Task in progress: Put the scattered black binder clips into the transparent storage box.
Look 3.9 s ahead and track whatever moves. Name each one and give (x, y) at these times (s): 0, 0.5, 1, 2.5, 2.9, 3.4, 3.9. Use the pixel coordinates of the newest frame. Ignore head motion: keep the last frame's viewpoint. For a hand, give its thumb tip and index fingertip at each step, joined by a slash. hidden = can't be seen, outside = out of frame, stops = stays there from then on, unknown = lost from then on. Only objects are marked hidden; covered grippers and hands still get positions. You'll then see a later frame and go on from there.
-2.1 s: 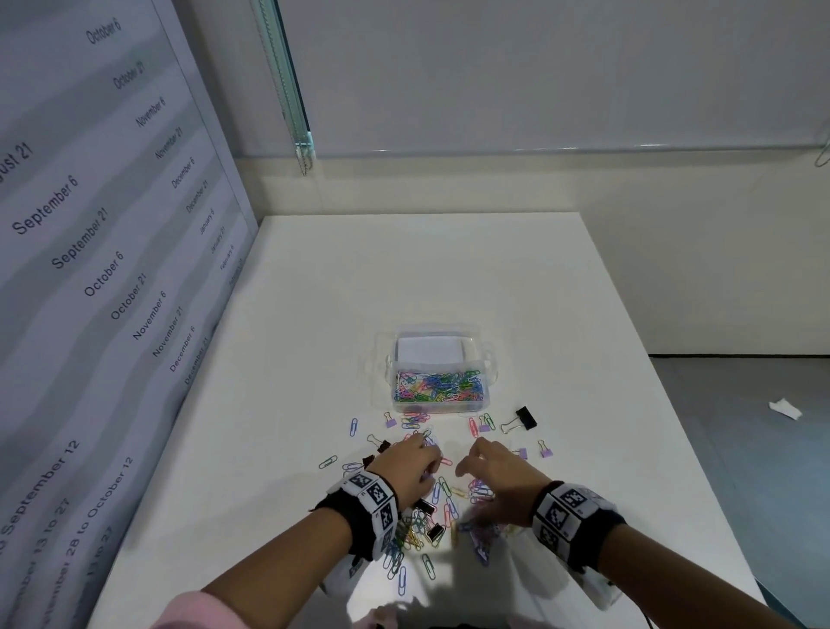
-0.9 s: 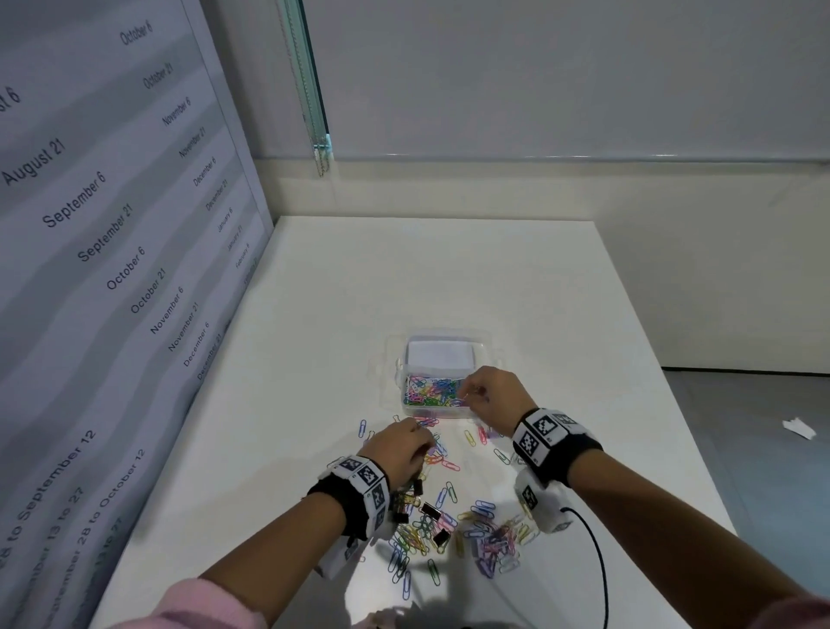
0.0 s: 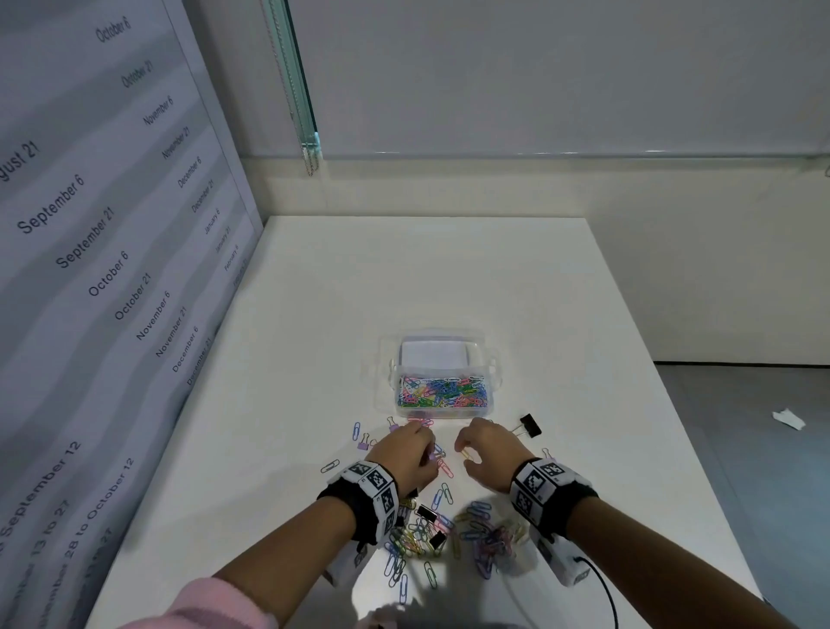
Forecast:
left hand: (433, 456)/(427, 452) (369, 430)/(364, 422) (382, 445)/(389, 437) (430, 471)/(434, 462) (421, 456)/(429, 455) (420, 379)/(428, 381) (425, 505)/(419, 481)
right hand: (467, 459)/(457, 447) (453, 453)/(410, 419) (441, 453)/(403, 425) (465, 404)/(457, 402) (469, 417)/(457, 421) (458, 475)/(449, 465) (444, 501)/(427, 440)

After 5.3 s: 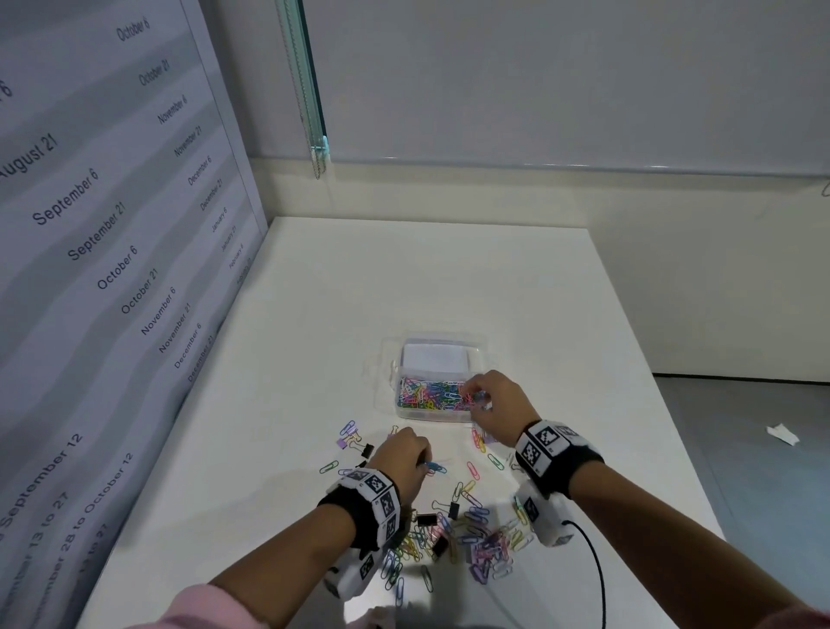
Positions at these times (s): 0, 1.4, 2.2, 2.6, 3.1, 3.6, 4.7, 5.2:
small black binder clip: (454, 510) (454, 510) (454, 510) (447, 516) (516, 473) hidden (525, 481) (525, 481)
black binder clip: (427, 519) (427, 519) (427, 519) (427, 520) (429, 519) (391, 452) hidden (349, 442)
large black binder clip: hidden hidden hidden hidden hidden (389, 506) (380, 474) (363, 472)
left hand: (427, 459)/(427, 455) (418, 471)/(423, 462) (422, 410)/(435, 411) (432, 537)/(426, 508) (436, 522)/(431, 501) (398, 457)/(394, 440) (390, 482)/(392, 457) (417, 516)/(399, 492)
right hand: (475, 409)/(464, 395) (476, 494)/(461, 497) (487, 445)/(470, 452) (449, 529)/(448, 508) (519, 485)/(518, 472) (488, 527)/(472, 501) (480, 566)/(478, 542) (486, 548)/(489, 540)

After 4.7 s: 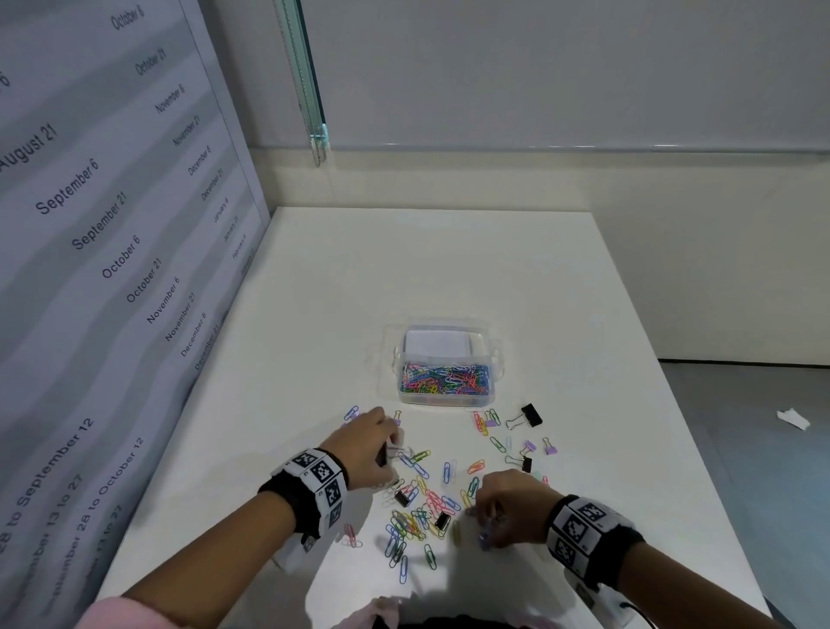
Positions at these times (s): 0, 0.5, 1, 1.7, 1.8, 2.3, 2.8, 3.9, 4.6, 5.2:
small black binder clip: (442, 520) (442, 520) (442, 520) (442, 520) (442, 520) (442, 520) (449, 512) hidden (349, 447) (349, 447)
large black binder clip: (383, 455) (366, 455) stops
bunch of colored paper clips: hidden hidden hidden hidden hidden hidden hidden (408, 520) (443, 514) (469, 422)
left hand: (393, 465)/(395, 441) (420, 497)/(402, 474) (421, 494)/(415, 487) (396, 463)/(406, 464) (397, 457)/(408, 467) (429, 496)/(445, 483) (449, 517)/(454, 498) (355, 486)/(356, 471) (442, 561)/(438, 471) (434, 476)/(434, 471)
right hand: (482, 545)/(481, 522) (488, 527)/(491, 519) (554, 466)/(551, 455) (488, 527)/(489, 523) (504, 501)/(504, 501) (531, 466)/(531, 461) (498, 496)/(486, 489) (433, 480)/(397, 459) (453, 541)/(439, 475) (468, 424)/(458, 426)

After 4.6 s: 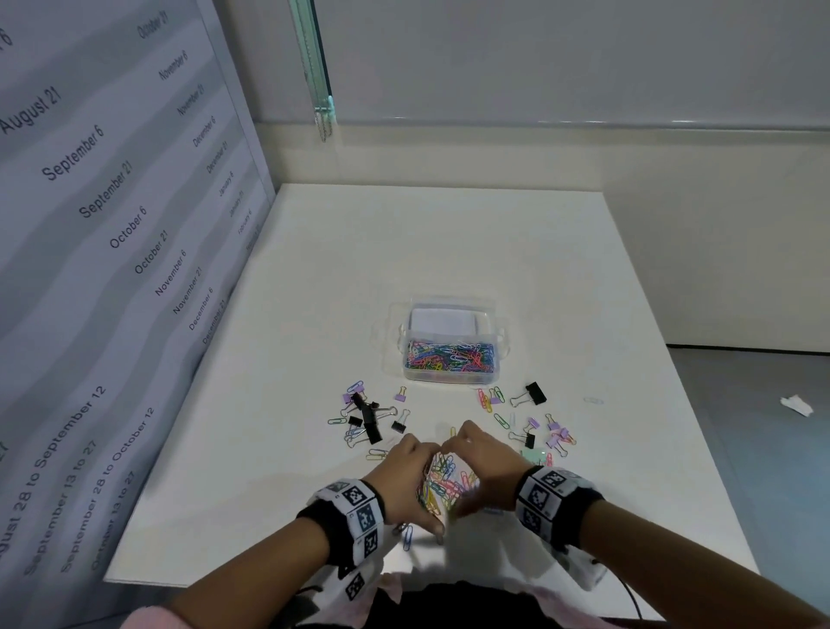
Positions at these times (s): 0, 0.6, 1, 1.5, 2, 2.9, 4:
bunch of colored paper clips: (446, 485) (474, 397) (477, 354) hidden hidden hidden hidden
bunch of colored paper clips: hidden hidden hidden hidden (444, 476) (453, 467) (474, 348)
left hand: (445, 529)/(441, 445) (438, 449)/(438, 444) (441, 355)/(439, 349) (437, 396)/(450, 390) (425, 516)/(446, 457) (440, 498)/(442, 429) (430, 448)/(439, 451)
right hand: (456, 511)/(443, 449) (472, 399)/(463, 401) (479, 363)/(467, 346) (489, 451)/(475, 432) (467, 485)/(464, 455) (467, 501)/(455, 435) (477, 353)/(470, 348)

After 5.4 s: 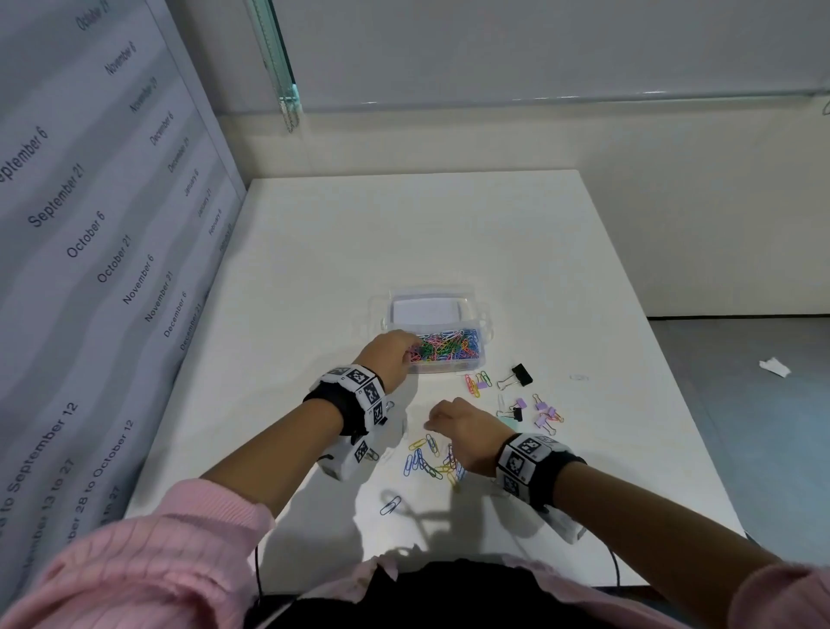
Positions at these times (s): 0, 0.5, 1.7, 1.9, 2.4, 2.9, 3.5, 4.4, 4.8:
bunch of colored paper clips: (431, 460) (431, 460) (436, 475) (453, 460) (457, 331) hidden hidden hidden hidden
left hand: (404, 350)/(419, 342) (405, 494)/(400, 422) (432, 485)/(436, 441) (459, 492)/(450, 441) (438, 456)/(450, 438) (414, 490)/(425, 420) (460, 489)/(450, 438) (417, 453)/(424, 436) (416, 450)/(425, 447)
right hand: (462, 438)/(426, 422) (431, 446)/(415, 414) (453, 492)/(443, 476) (461, 459)/(454, 457) (455, 336)/(447, 335) (468, 441)/(451, 414) (466, 466)/(456, 455) (429, 376)/(433, 354) (441, 374)/(440, 357)

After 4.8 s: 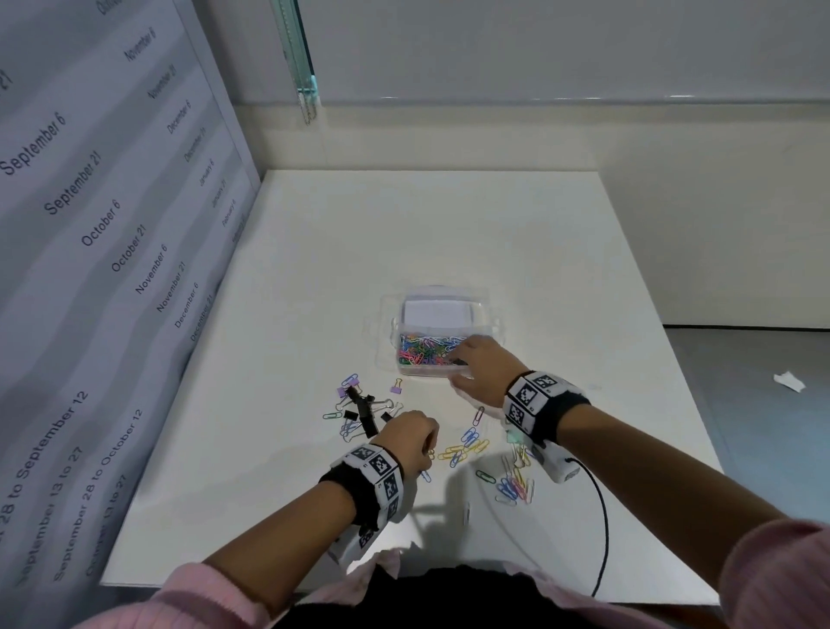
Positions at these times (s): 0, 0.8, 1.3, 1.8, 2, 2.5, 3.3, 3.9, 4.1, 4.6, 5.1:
mint green binder clip: (517, 433) (517, 433) (517, 433) (517, 433) (517, 433) (517, 433) (517, 433) (524, 433) (538, 435) (601, 436) hidden
bunch of colored paper clips: hidden (454, 454) (464, 467) (476, 468) (489, 465) hidden hidden hidden hidden hidden hidden
left hand: (422, 453)/(431, 450) (412, 331)/(428, 330) (442, 488)/(450, 439) (473, 516)/(468, 464) (461, 480)/(466, 461) (441, 464)/(457, 458) (431, 351)/(443, 347) (473, 495)/(491, 433) (489, 485)/(499, 436) (479, 455)/(486, 400) (454, 511)/(484, 426)
right hand: (451, 377)/(450, 359) (485, 433)/(460, 426) (478, 493)/(458, 444) (483, 487)/(478, 476) (489, 473)/(485, 467) (485, 433)/(478, 433) (512, 404)/(494, 407) (529, 446)/(513, 426) (542, 445)/(540, 431) (603, 439)/(605, 432) (558, 469)/(547, 450)

